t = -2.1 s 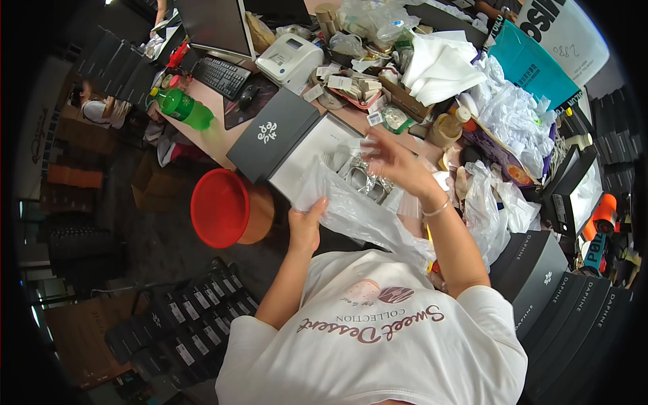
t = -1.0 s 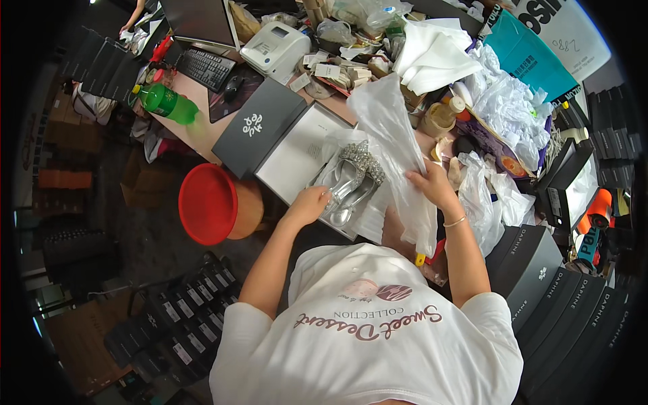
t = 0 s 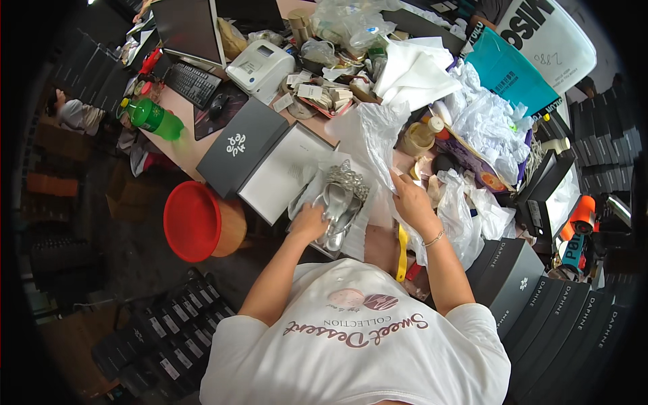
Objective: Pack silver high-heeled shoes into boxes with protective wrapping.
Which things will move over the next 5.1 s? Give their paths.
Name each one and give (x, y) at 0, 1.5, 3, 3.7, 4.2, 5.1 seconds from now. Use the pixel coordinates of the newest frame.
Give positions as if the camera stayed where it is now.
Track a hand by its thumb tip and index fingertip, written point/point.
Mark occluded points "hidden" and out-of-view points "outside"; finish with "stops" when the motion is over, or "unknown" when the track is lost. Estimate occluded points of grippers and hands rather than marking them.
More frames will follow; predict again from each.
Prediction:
silver high-heeled shoe with rhinestones: (340, 202) (320, 225) (312, 274) (307, 269) (321, 275) (306, 281)
translucent white wrapping sheet: (377, 152) (355, 154) (309, 234) (323, 240) (302, 240) (332, 266)
left hand: (328, 222)/(320, 214) (292, 226)/(303, 216) (297, 252)/(311, 226) (308, 259)/(306, 234) (318, 258)/(321, 246) (317, 258)/(320, 233)
right hand: (396, 196)/(391, 171) (374, 182)/(361, 162) (342, 233)/(340, 242) (361, 238)/(360, 225) (284, 217)/(274, 204) (345, 251)/(322, 224)

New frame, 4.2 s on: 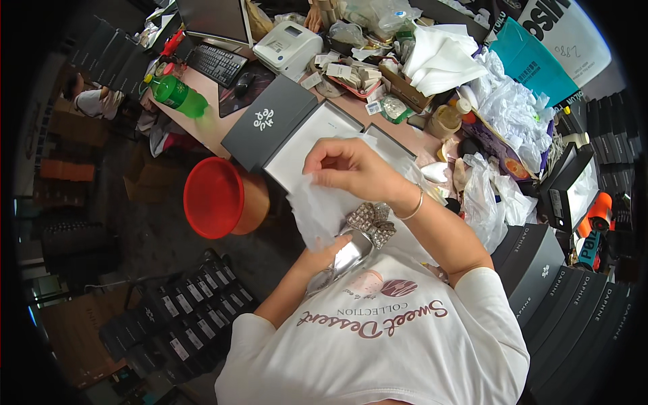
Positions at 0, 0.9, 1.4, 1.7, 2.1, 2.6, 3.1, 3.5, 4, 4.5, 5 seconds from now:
silver high-heeled shoe with rhinestones: (352, 245) (340, 250) (341, 236) (346, 245) (336, 248) (332, 219) (354, 204) (353, 204) (352, 209) (345, 214) (346, 210)
translucent white wrapping sheet: (332, 211) (361, 240) (368, 217) (368, 221) (370, 218) (359, 201) (341, 165) (348, 182) (347, 186) (333, 180) (338, 179)
left hand: (345, 233)/(348, 222) (344, 233)/(348, 208) (340, 235)/(342, 211) (345, 244)/(348, 212) (342, 234)/(342, 210) (329, 213)/(326, 187) (347, 198)/(335, 180) (345, 192)/(341, 170) (348, 201)/(333, 169) (337, 198)/(324, 171) (339, 203)/(327, 168)
right hand: (319, 180)/(309, 167) (376, 224)/(355, 193) (361, 248)/(363, 245) (365, 247)/(378, 239) (354, 254)/(355, 247) (381, 189)/(384, 185) (338, 187)/(343, 183) (350, 228)/(342, 217) (355, 234)/(356, 229) (348, 200)/(347, 170) (349, 200)/(352, 169)

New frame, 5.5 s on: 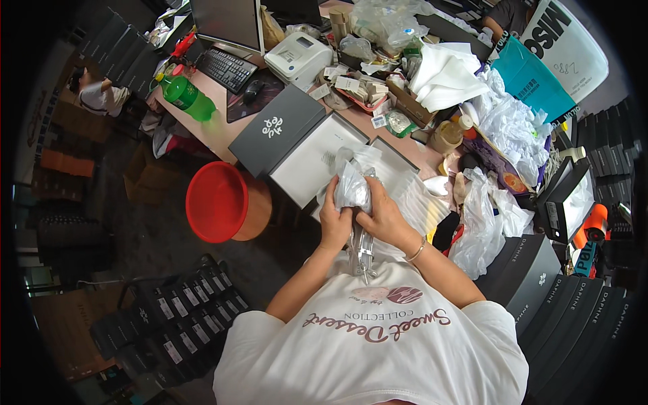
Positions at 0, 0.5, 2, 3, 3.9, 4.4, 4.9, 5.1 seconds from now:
silver high-heeled shoe with rhinestones: (357, 218) (322, 186) (320, 150) stops
silver high-heeled shoe with rhinestones: (370, 182) (370, 182) (370, 182) (370, 182) (370, 182) (370, 182) (363, 192) (363, 195)
translucent white wrapping sheet: (352, 188) (324, 152) (326, 131) stops
translucent white wrapping sheet: (478, 221) (478, 221) (367, 221) (362, 215) (352, 207) (363, 198) (424, 190) (423, 192)
left hand: (348, 206)/(334, 175) (323, 167)/(321, 151) (303, 208)/(300, 204) (289, 199)/(285, 195) (278, 184)/(294, 170) (360, 189)/(357, 177) (356, 221)/(351, 211) (354, 214)/(349, 204)
right hand: (362, 212)/(370, 177) (378, 209)/(400, 179) (432, 208)/(434, 203) (453, 214)/(449, 210) (381, 206)/(381, 177) (376, 197)/(380, 198) (439, 186)/(437, 182) (438, 191)/(437, 190)

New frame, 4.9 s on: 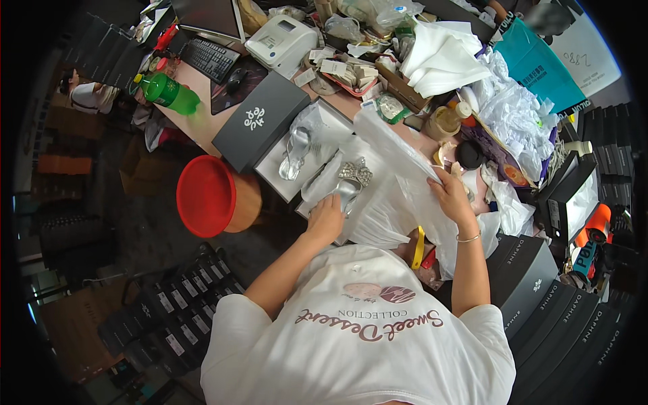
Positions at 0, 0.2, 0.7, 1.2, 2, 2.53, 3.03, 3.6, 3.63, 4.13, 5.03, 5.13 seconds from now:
silver high-heeled shoe with rhinestones: (348, 186) (348, 189) (354, 200) (335, 240) (336, 243) (339, 251) (330, 258) (326, 247) (326, 247) (334, 252) (340, 215) (339, 214)
translucent white wrapping sheet: (415, 182) (416, 184) (407, 171) (321, 207) (321, 190) (319, 203) (341, 233) (345, 220) (345, 220) (357, 240) (330, 181) (331, 183)
left hand: (344, 215)/(339, 204) (341, 208)/(336, 197) (350, 207)/(345, 194) (320, 215)/(342, 219) (336, 238)/(349, 208) (338, 245)/(346, 215) (338, 240)/(342, 210) (320, 235)/(333, 210) (321, 234)/(333, 209) (334, 246)/(338, 215) (327, 208)/(315, 181) (328, 208)/(320, 184)
right hand: (430, 181)/(429, 175) (430, 185)/(429, 184) (430, 182)/(427, 170) (364, 214)/(352, 199) (377, 208)/(371, 207) (383, 204)/(372, 194) (353, 224)/(338, 210) (343, 262)/(344, 243) (341, 262)/(342, 242) (371, 209)/(362, 204) (334, 185)/(333, 179) (335, 204)/(331, 195)

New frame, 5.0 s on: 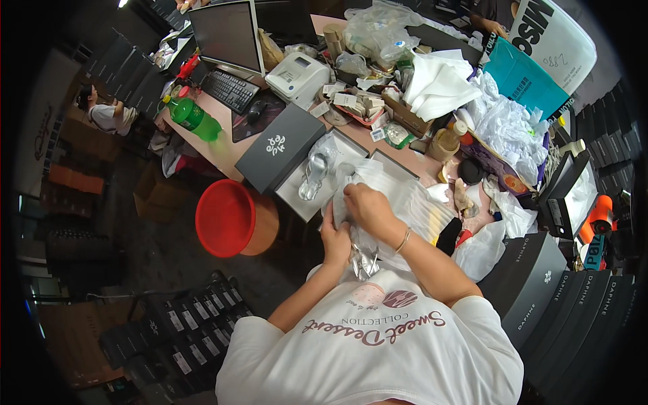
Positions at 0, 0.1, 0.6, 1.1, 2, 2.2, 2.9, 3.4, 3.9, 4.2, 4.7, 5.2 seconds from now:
silver high-heeled shoe with rhinestones: (356, 231) (355, 230) (356, 238) (356, 241) (348, 242) (343, 244) (322, 197) (426, 236) (462, 313) (467, 267) (474, 266) (474, 266)
translucent white wrapping sheet: (346, 198) (348, 200) (351, 209) (350, 207) (335, 208) (329, 209) (316, 175) (437, 217) (476, 302) (479, 253) (483, 248) (483, 248)
white shoe dust bag: (479, 250) (479, 250) (479, 250) (479, 250) (479, 250) (479, 250) (479, 250) (479, 250) (482, 251) (437, 175) (375, 185) (364, 177)
left hand: (345, 224)/(333, 200) (346, 224)/(337, 203) (356, 217)/(340, 192) (347, 221)/(337, 193) (341, 224)/(325, 196) (339, 226)/(313, 195) (326, 191)/(314, 165) (433, 242)/(443, 205) (476, 237)/(485, 238) (429, 143)/(441, 147) (360, 150)/(371, 153) (349, 194)/(356, 196)
right hand: (351, 200)/(350, 195) (352, 217)/(348, 210) (376, 237)/(369, 219) (362, 244)/(354, 233) (349, 220)/(348, 198) (351, 230)/(347, 196) (316, 245)/(341, 204) (396, 270)/(425, 254) (430, 328)/(447, 322) (446, 287)/(462, 279) (366, 213)/(376, 203) (335, 213)/(345, 199)

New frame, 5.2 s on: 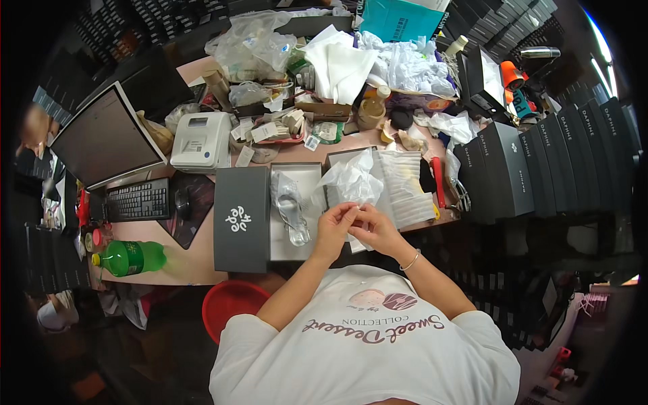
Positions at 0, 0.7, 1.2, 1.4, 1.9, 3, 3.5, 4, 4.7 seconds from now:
white shoe dust bag: (353, 184) (368, 194) (385, 209) (386, 214) (350, 208) (361, 174) (375, 161) (348, 159) (361, 178)
left hand: (351, 208)/(354, 205) (376, 207)/(370, 212) (406, 251)/(400, 233) (337, 184)/(330, 176) (277, 177)/(289, 178) (365, 180)/(367, 186) (333, 142)/(348, 148) (367, 205)/(360, 183) (336, 176)/(339, 168)
right hand: (352, 232)/(350, 214) (384, 226)/(384, 215) (357, 209)/(354, 197) (358, 214)/(355, 201) (381, 215)/(375, 204) (390, 93)/(390, 95) (385, 171)/(368, 149) (361, 173)/(360, 177) (437, 205)/(443, 186)

